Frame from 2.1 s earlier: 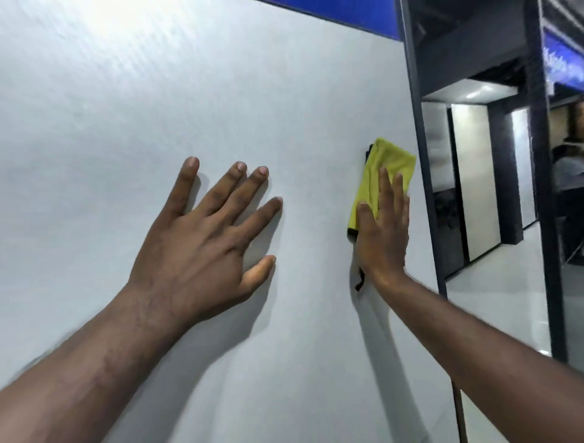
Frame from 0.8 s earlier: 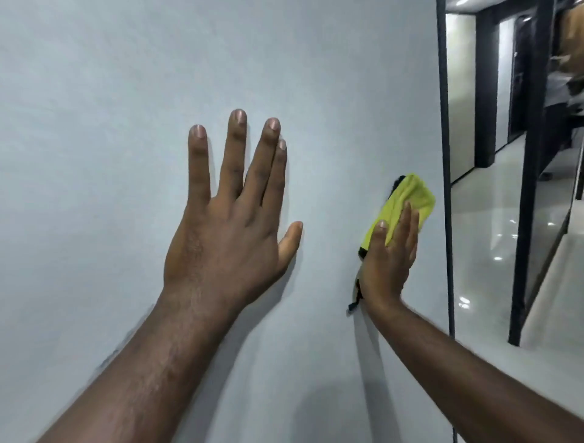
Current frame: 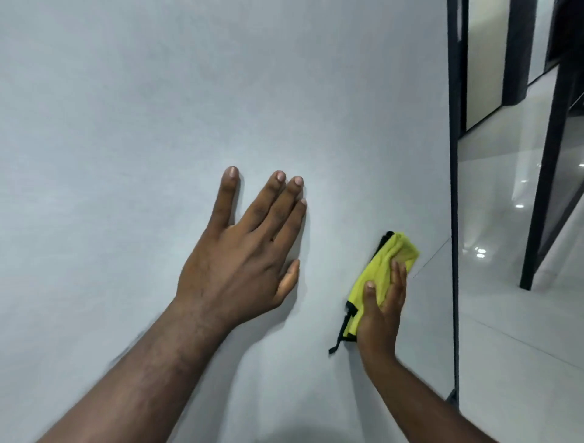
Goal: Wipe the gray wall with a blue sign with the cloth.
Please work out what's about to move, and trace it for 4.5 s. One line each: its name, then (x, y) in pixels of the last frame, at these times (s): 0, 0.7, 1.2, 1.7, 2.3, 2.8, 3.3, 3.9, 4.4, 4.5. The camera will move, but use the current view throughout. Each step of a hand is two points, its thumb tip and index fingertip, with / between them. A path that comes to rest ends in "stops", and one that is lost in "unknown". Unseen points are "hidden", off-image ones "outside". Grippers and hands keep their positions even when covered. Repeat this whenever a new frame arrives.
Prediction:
yellow cloth with black trim: (379, 281) (264, 10) outside (252, 42) (312, 335) (311, 366) (42, 218) outside outside (42, 204)
left hand: (285, 251)/(288, 191) outside outside outside (163, 366)/(110, 279) (173, 365)/(142, 287) outside unknown
right hand: (375, 278)/(398, 262) (233, 0)/outside outside (217, 47)/outside (298, 323)/(331, 295) (302, 364)/(334, 339) (14, 255)/(30, 168) outside outside outside/(58, 152)

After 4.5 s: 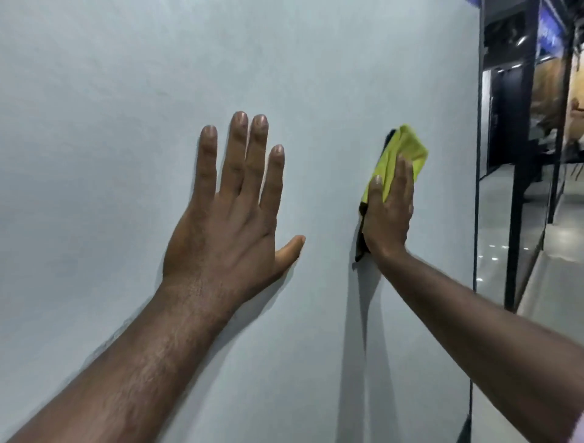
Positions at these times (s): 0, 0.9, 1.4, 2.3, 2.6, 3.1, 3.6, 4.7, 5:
yellow cloth with black trim: (393, 174) (395, 368) (386, 377) (353, 172) (324, 73) (228, 44) (347, 297) (325, 296) (267, 181)
left hand: (305, 231)/(275, 137) (340, 348)/(356, 293) (339, 348)/(353, 294) (182, 187)/(179, 86) (140, 185)/(136, 68) (141, 188)/(131, 65) (250, 380)/(254, 298) (154, 361)/(160, 262) outside
right hand: (375, 177)/(393, 156) (386, 378)/(404, 360) (371, 377)/(399, 350) (323, 156)/(340, 122) (297, 54)/(324, 19) (239, 88)/(252, 17) (323, 308)/(351, 274) (301, 269)/(319, 236) (240, 145)/(272, 113)

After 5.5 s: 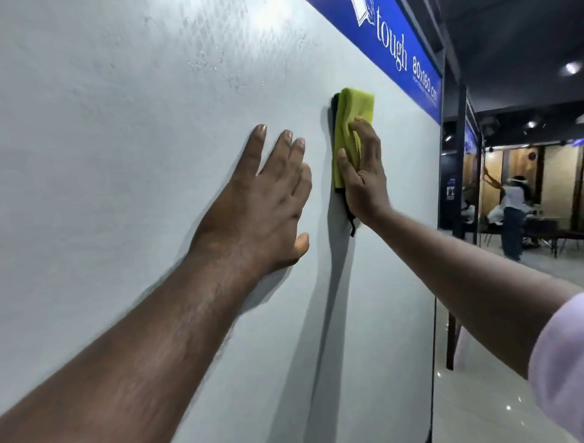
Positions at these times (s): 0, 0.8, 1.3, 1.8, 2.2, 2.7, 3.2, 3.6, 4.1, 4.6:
yellow cloth with black trim: (351, 137) (377, 285) (365, 400) (363, 389) (348, 239) (320, 137) (328, 191) (335, 387) outside outside
left hand: (311, 225)/(307, 152) (330, 298)/(325, 225) (323, 403)/(336, 338) (330, 407)/(340, 341) (286, 265)/(284, 192) (259, 228)/(257, 138) (260, 247)/(254, 153) (265, 388)/(271, 307) outside/(276, 415) outside/(278, 412)
right hand: (347, 149)/(356, 125) (363, 277)/(377, 259) (356, 402)/(373, 377) (354, 380)/(372, 356) (346, 239)/(357, 216) (312, 123)/(325, 97) (323, 214)/(343, 189) (321, 379)/(344, 353) outside/(356, 437) outside/(343, 415)

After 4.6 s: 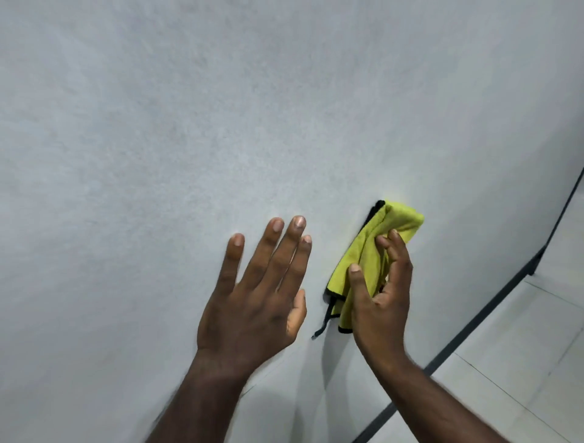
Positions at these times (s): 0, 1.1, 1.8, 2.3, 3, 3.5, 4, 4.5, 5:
yellow cloth with black trim: (370, 260) outside hidden (165, 7) (321, 350) (312, 327) (301, 375) (278, 357) (267, 325)

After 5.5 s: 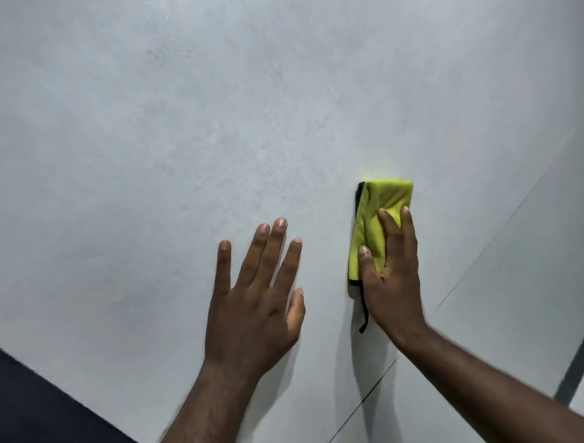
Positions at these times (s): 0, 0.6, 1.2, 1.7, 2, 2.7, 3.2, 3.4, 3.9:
yellow cloth with black trim: (380, 230) (277, 122) (254, 142) (123, 79) (108, 66) outside outside outside (85, 89)
left hand: (290, 286)/(287, 234) (209, 222)/(188, 159) (134, 248)/(98, 179) (116, 272)/(74, 201) (122, 267)/(57, 196) outside outside outside (39, 292)/outside
right hand: (363, 252)/(380, 213) (279, 151)/(264, 93) (230, 159)/(230, 100) (124, 97)/(84, 21) (104, 102)/(68, 25) outside outside outside (95, 144)/(70, 76)

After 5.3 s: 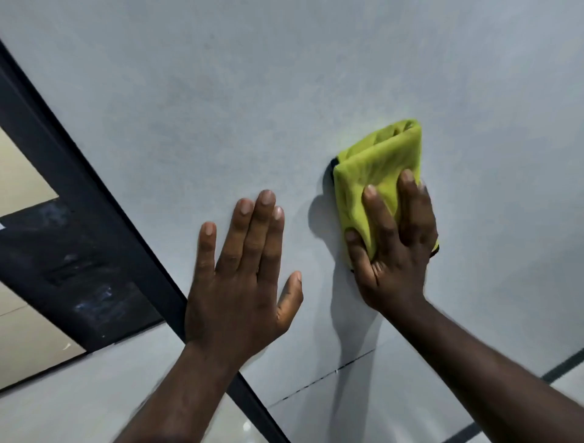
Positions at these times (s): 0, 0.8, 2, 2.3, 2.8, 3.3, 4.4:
yellow cloth with black trim: (381, 190) (399, 281) (387, 354) (392, 329) (279, 405) (273, 368) (226, 277)
left hand: (289, 264)/(264, 206) (303, 297)/(301, 240) (308, 326)/(331, 285) (259, 329)/(273, 287) (209, 356)/(203, 307) (200, 358)/(190, 305) (158, 236)/(113, 157)
right hand: (365, 225)/(389, 187) (390, 279)/(429, 264) (363, 344)/(403, 322) (380, 327)/(417, 314) (272, 378)/(314, 366) (253, 363)/(293, 341) (206, 267)/(253, 214)

